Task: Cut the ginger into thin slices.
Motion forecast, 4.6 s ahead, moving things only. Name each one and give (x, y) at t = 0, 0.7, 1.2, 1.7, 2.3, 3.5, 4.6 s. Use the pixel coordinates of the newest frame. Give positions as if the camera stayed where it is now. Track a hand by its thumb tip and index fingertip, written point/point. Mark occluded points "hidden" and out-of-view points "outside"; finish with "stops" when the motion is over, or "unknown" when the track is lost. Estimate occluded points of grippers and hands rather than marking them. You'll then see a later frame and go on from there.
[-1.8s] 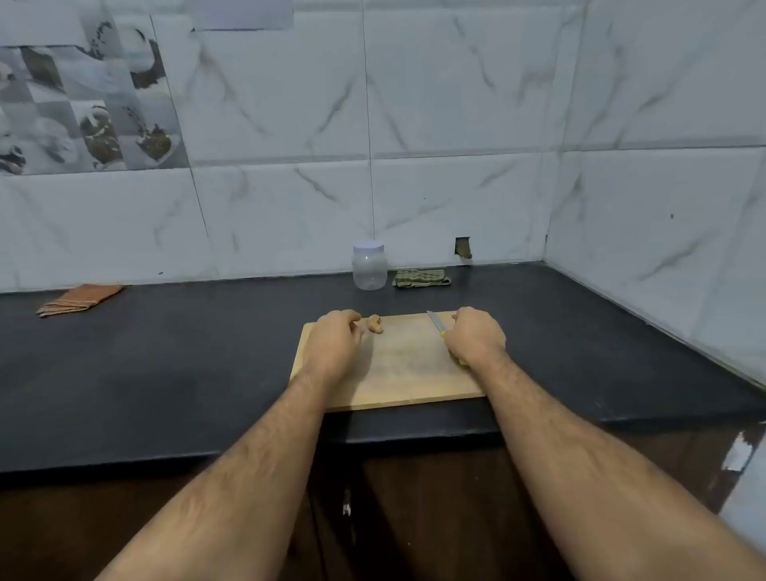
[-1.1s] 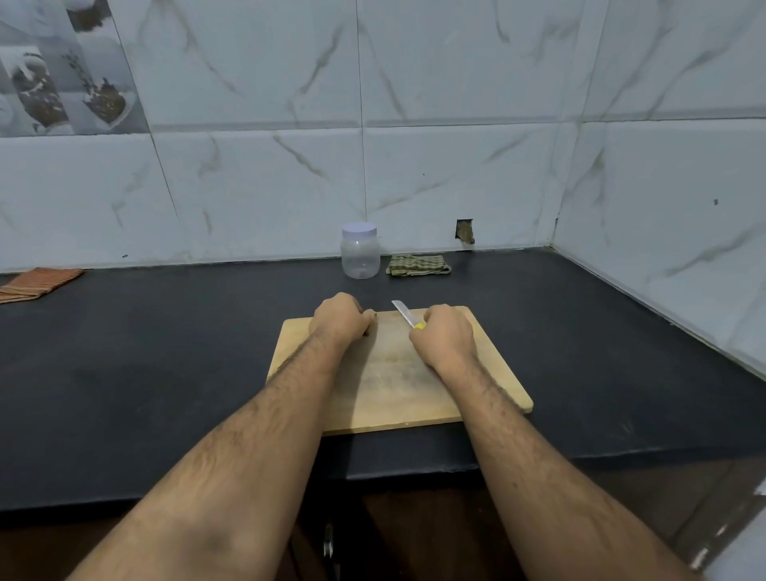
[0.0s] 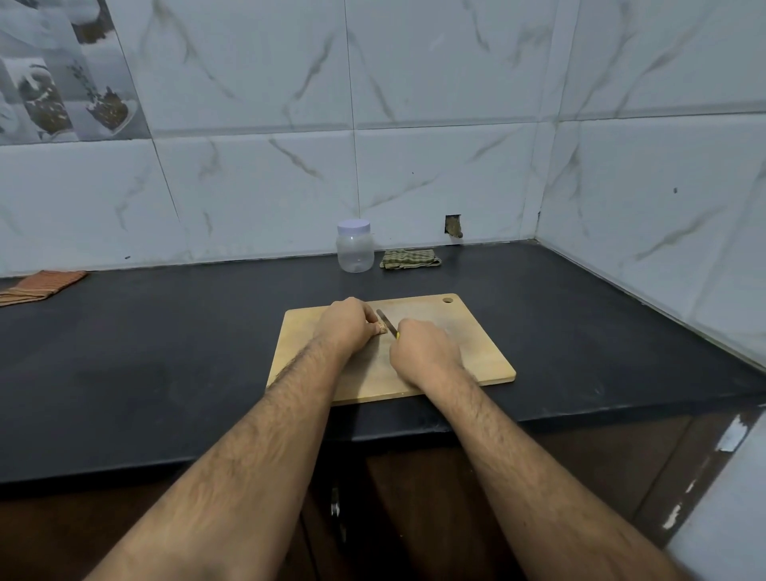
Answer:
yellow-handled knife: (394, 331) (395, 332) (387, 325) (394, 338) (402, 349) (396, 340) (394, 343)
right hand: (407, 336)/(403, 336) (404, 337)/(400, 343) (400, 331)/(393, 336) (408, 342)/(403, 344) (416, 353)/(409, 354) (406, 348)/(400, 349) (403, 350)/(398, 354)

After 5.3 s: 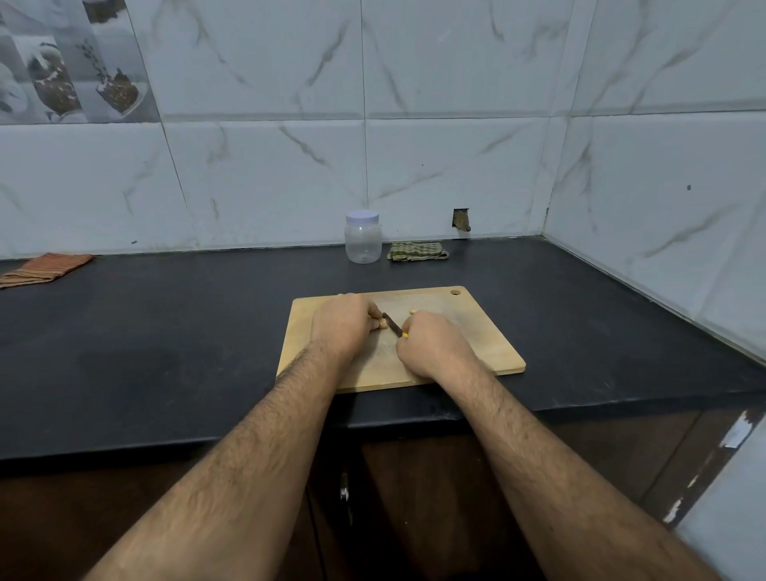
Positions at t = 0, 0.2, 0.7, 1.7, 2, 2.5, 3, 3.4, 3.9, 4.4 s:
yellow-handled knife: (401, 332) (398, 333) (401, 344) (429, 335) (423, 332) (432, 325) (442, 335) (442, 334) (464, 329) (452, 320)
small round ginger end slice: (413, 311) (413, 311) (413, 311) (413, 311) (413, 311) (424, 308) (445, 307) (445, 307) (446, 307) (452, 306)
left hand: (376, 314)/(380, 310) (377, 315)/(379, 313) (372, 314)/(376, 310) (371, 315)/(375, 309) (372, 314)/(376, 306) (375, 317)/(372, 311) (375, 315)/(371, 322) (375, 314)/(371, 320) (375, 314)/(371, 317) (368, 309)/(360, 304)
right hand: (410, 338)/(404, 341) (405, 339)/(399, 345) (414, 353)/(405, 356) (441, 342)/(433, 341) (435, 335)/(427, 333) (448, 331)/(440, 334) (457, 340)/(449, 341) (455, 341)/(448, 345) (476, 334)/(470, 335) (464, 328)/(456, 325)

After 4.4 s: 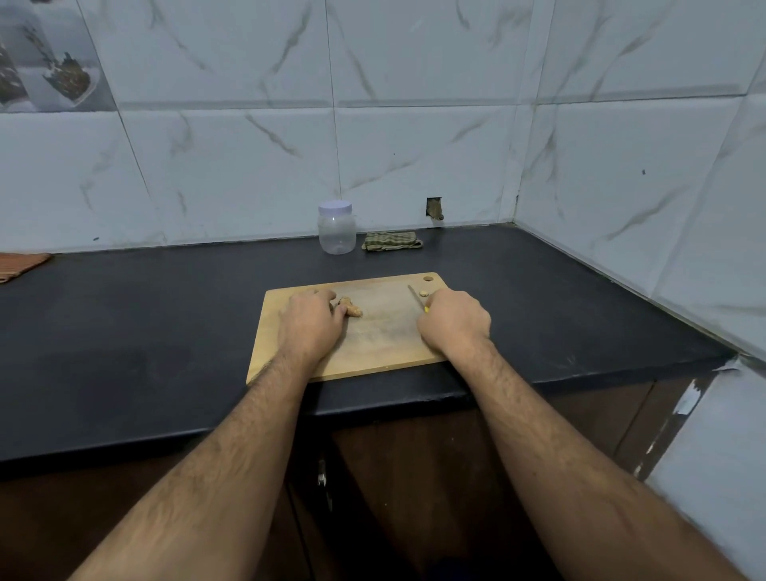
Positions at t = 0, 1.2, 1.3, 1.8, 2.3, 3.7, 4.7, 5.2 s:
yellow-handled knife: (424, 305) (372, 312) (372, 312) (366, 312) (377, 308) (379, 306) (387, 310) (381, 311)
ginger root: (351, 308) (349, 309) (350, 309) (353, 308) (354, 308) (360, 304) (369, 311) (367, 306)
left hand: (341, 298)/(334, 294) (337, 298)/(342, 301) (338, 300)/(341, 304) (346, 296)/(347, 298) (353, 291)/(355, 297) (368, 310)/(357, 296) (368, 311)/(367, 308) (359, 310)/(360, 303)
right hand: (436, 313)/(428, 310) (384, 318)/(381, 318) (384, 319)/(380, 319) (378, 320)/(373, 323) (389, 320)/(383, 322) (387, 310)/(386, 314) (395, 312)/(393, 317) (391, 313)/(387, 317)

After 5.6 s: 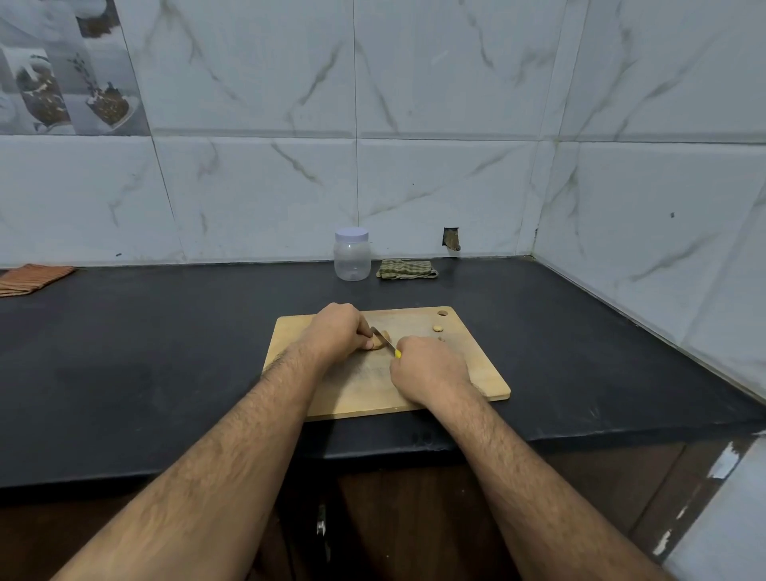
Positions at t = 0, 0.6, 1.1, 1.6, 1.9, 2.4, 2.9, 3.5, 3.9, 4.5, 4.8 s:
yellow-handled knife: (395, 350) (386, 346) (396, 359) (382, 352) (376, 350) (371, 345) (368, 345) (369, 358) (375, 354) (365, 346) (362, 342)
ginger root: (377, 340) (376, 340) (374, 342) (362, 344) stops
left hand: (372, 342)/(372, 334) (371, 342)/(373, 336) (373, 340)/(370, 338) (360, 336)/(351, 350) (361, 342)/(354, 347) (358, 341)/(354, 346) stops
right hand: (404, 353)/(398, 355) (400, 351)/(394, 350) (414, 366)/(408, 368) (397, 361)/(396, 354) (391, 357)/(389, 350) (390, 361)/(385, 354) (379, 354)/(378, 355) (384, 388)/(379, 397) (386, 375)/(383, 383) (379, 368)/(382, 341) (376, 372)/(375, 361)

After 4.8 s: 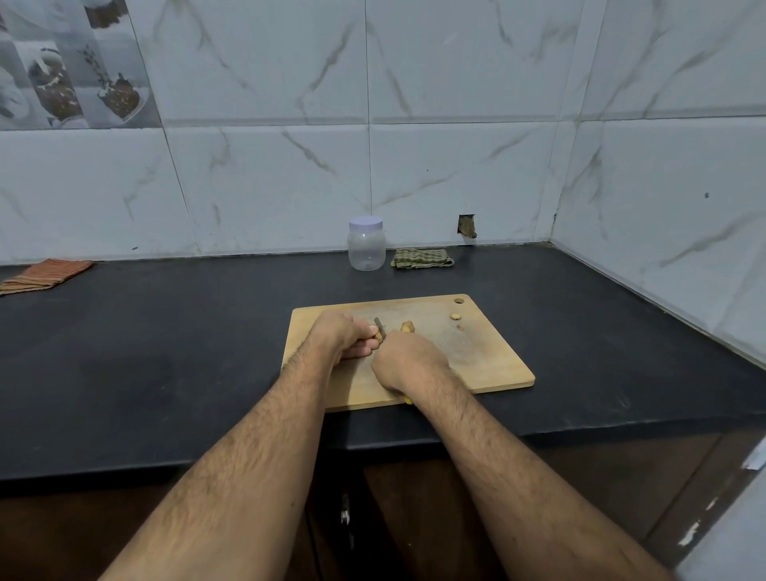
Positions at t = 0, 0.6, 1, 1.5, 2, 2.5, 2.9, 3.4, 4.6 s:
yellow-handled knife: (382, 332) (392, 354) (395, 341) (383, 336) (382, 335) (376, 330) (387, 353) (389, 354) (381, 337)
right hand: (398, 362)/(395, 351) (411, 391)/(406, 391) (411, 368)/(404, 370) (398, 362)/(400, 341) (398, 365)/(396, 354) (383, 367)/(384, 355) (403, 381)/(400, 378) (401, 379)/(402, 381) (395, 359)/(392, 361)

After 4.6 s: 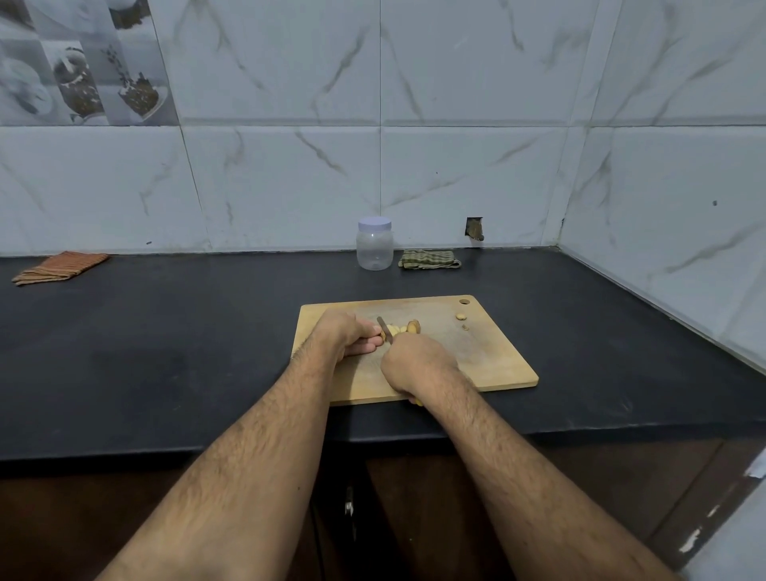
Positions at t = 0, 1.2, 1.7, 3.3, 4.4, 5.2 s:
yellow-handled knife: (388, 334) (397, 353) (393, 342) (389, 341) (392, 347) (392, 341)
right hand: (401, 357)/(398, 358) (412, 379)/(409, 382) (409, 365)/(405, 367) (395, 367)/(397, 367) (403, 368)/(403, 367) (405, 360)/(404, 371)

